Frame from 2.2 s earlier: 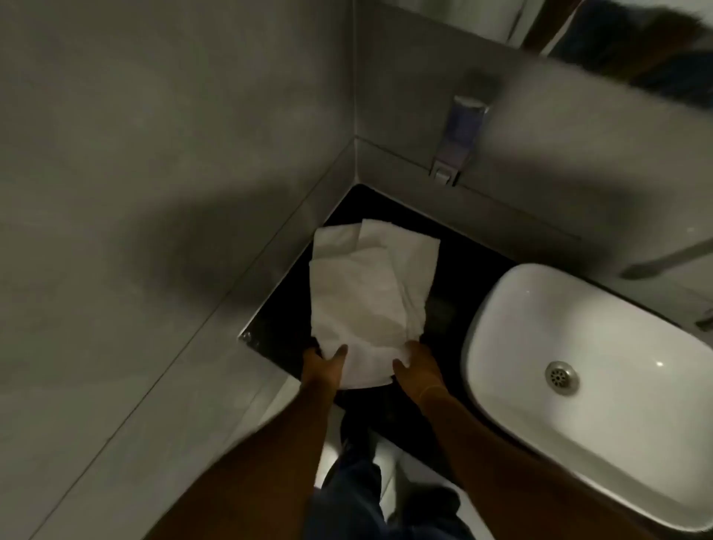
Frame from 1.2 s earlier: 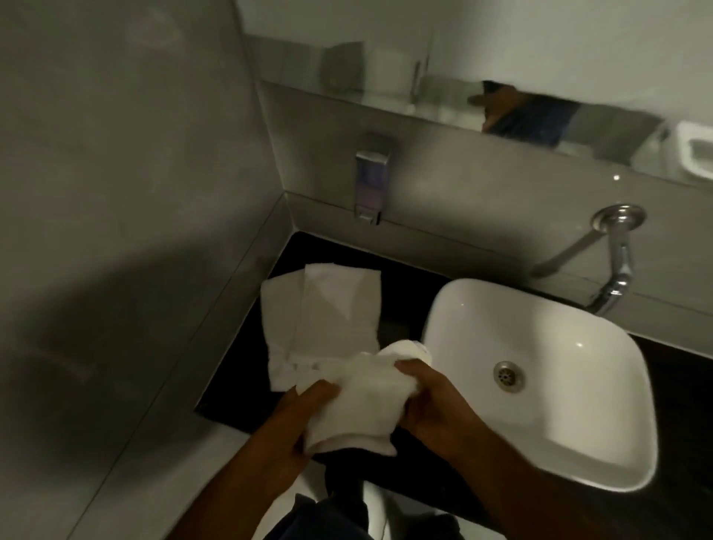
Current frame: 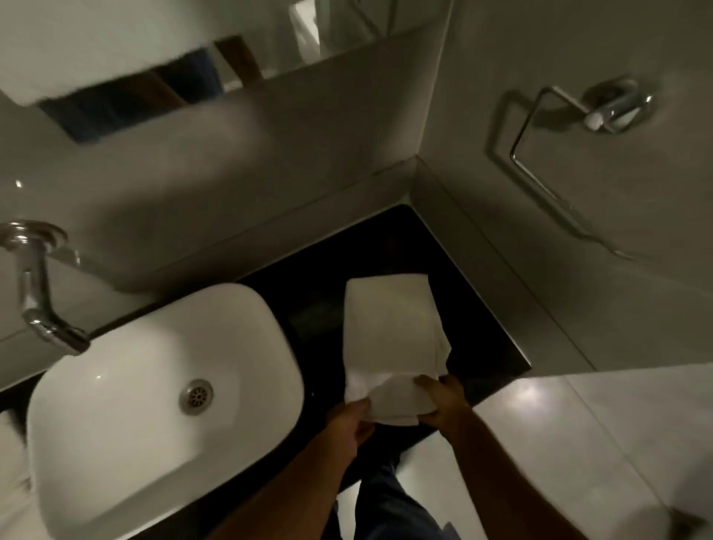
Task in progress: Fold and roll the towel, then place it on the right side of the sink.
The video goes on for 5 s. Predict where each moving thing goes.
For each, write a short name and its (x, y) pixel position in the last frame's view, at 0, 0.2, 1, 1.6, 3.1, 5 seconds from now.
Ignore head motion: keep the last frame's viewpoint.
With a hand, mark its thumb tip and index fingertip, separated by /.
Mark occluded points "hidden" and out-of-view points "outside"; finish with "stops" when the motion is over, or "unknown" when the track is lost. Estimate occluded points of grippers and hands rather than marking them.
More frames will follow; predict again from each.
white hand towel: (393, 347) (394, 350) (400, 345) (401, 341) (395, 343) (415, 262)
left hand: (374, 402)/(368, 404) (375, 414)/(373, 415) (374, 394)/(372, 389) (388, 401)/(378, 397) (391, 386)/(378, 356) (412, 332)/(391, 312)
right hand: (411, 379)/(429, 372) (400, 405)/(422, 391) (430, 389)/(452, 384) (410, 396)/(412, 380) (401, 375)/(395, 351) (409, 288)/(429, 273)

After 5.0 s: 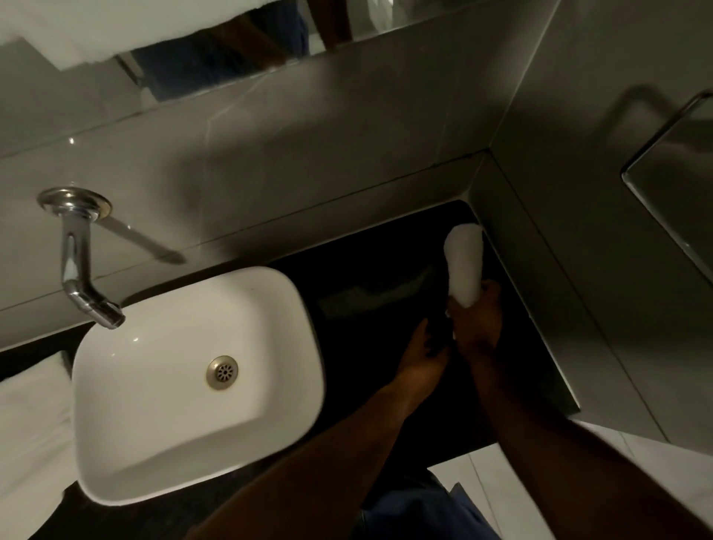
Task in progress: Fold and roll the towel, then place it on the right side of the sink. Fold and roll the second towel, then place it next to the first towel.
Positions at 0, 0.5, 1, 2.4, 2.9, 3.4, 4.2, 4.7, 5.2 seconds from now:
white hand towel: (465, 271) (461, 223) (462, 224) hidden hidden hidden hidden hidden hidden
white hand towel: (39, 423) (39, 423) (39, 423) (39, 423) (39, 423) (45, 437) (60, 473) (54, 477) (34, 484)
left hand: (449, 348)/(428, 320) (399, 378)/(388, 345) (409, 382)/(402, 345) (101, 422)/(78, 396) outside outside outside/(49, 532) outside outside/(15, 513)
right hand: (453, 298)/(478, 284) (466, 258)/(469, 234) (462, 272)/(468, 234) (150, 407)/(140, 368) (9, 503)/outside (30, 471)/(70, 439) (72, 510)/(97, 500) (86, 507)/(106, 492) (38, 530)/(44, 528)

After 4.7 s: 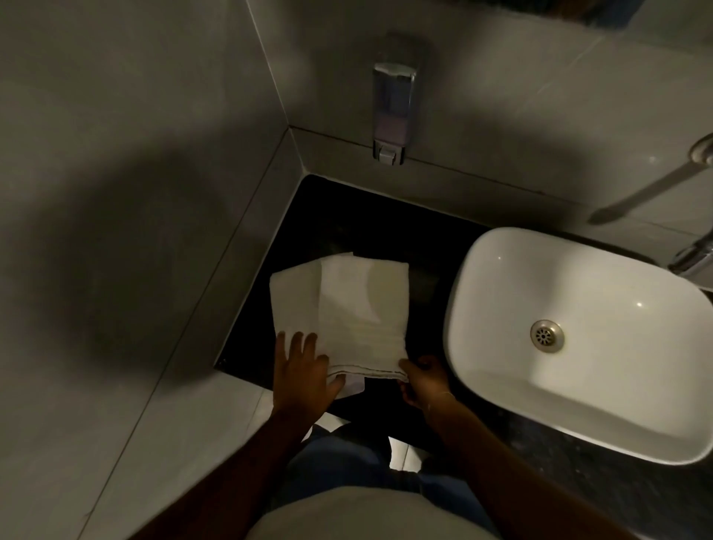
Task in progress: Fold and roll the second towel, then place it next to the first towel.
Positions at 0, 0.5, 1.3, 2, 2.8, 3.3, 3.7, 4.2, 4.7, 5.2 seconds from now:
white hand towel: (363, 317) (361, 315) (361, 300) (360, 277) (345, 271) (420, 334) (646, 382) outside outside outside
left hand: (339, 383)/(318, 380) (346, 347)/(354, 330) (359, 325)/(351, 312) (354, 289)/(351, 270) (357, 275)/(360, 286) (421, 310)/(431, 312) unknown
right hand: (399, 364)/(410, 362) (390, 363)/(397, 365) (385, 327)/(384, 315) (378, 285)/(376, 267) (352, 282)/(365, 271) (431, 350)/(437, 343) unknown

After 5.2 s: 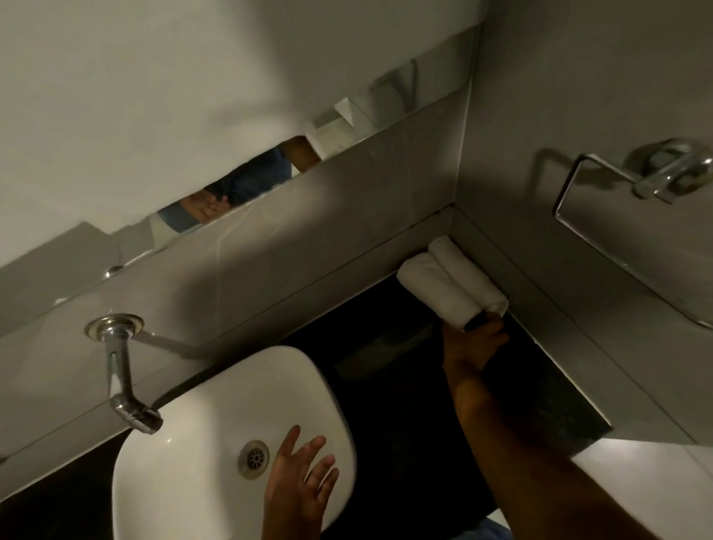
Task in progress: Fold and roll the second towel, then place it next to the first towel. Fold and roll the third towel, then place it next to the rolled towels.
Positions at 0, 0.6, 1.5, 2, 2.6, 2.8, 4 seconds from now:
left hand: (298, 444)/(300, 427) (309, 486)/(308, 464) (332, 506)/(333, 482) (316, 504)/(325, 473) (249, 458)/(227, 427) (164, 515)/(142, 490) outside
right hand: (442, 322)/(489, 321) (418, 297)/(409, 275) (411, 313)/(403, 291) (397, 305)/(390, 280) (295, 387)/(283, 360) (240, 452)/(213, 424) outside

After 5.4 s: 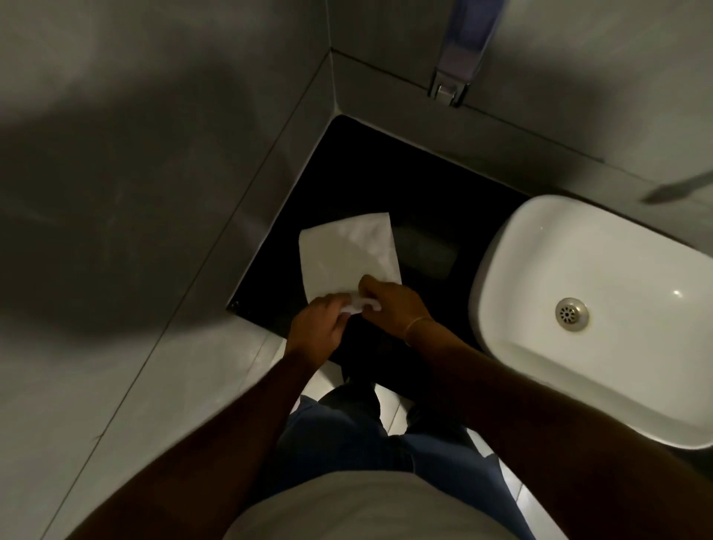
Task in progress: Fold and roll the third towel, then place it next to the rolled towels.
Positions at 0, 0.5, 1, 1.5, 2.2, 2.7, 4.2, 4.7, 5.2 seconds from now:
white hand towel: (350, 265) (348, 259) (358, 273) (344, 282) (343, 274) (346, 277) outside outside outside
left hand: (346, 313)/(347, 300) (344, 303)/(341, 284) (342, 294)/(338, 282) (344, 298)/(331, 286) (351, 291)/(333, 254) (361, 283)/(334, 268) outside (687, 444)/(674, 418) (688, 459)/(669, 422)
right hand: (367, 309)/(366, 296) (369, 295)/(362, 279) (374, 310)/(364, 288) (360, 287)/(351, 271) (350, 269)/(340, 253) (372, 289)/(391, 267) outside outside outside

